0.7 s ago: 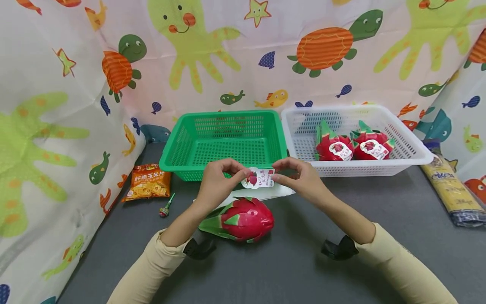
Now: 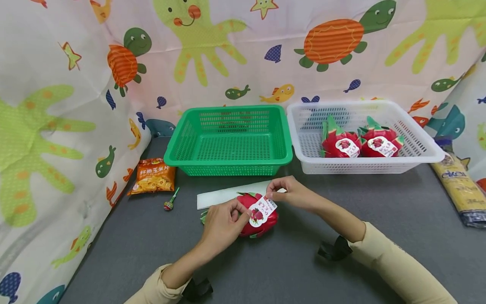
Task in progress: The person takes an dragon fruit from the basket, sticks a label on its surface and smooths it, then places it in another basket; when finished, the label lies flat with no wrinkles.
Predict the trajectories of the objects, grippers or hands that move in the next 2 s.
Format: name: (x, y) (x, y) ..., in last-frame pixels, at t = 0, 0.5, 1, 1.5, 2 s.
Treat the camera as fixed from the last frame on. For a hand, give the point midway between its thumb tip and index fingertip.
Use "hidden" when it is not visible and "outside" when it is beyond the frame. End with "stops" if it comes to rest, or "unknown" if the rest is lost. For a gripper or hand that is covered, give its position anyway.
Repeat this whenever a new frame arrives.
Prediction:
right hand: (269, 196) (269, 196) (266, 195) (266, 204) (266, 209)

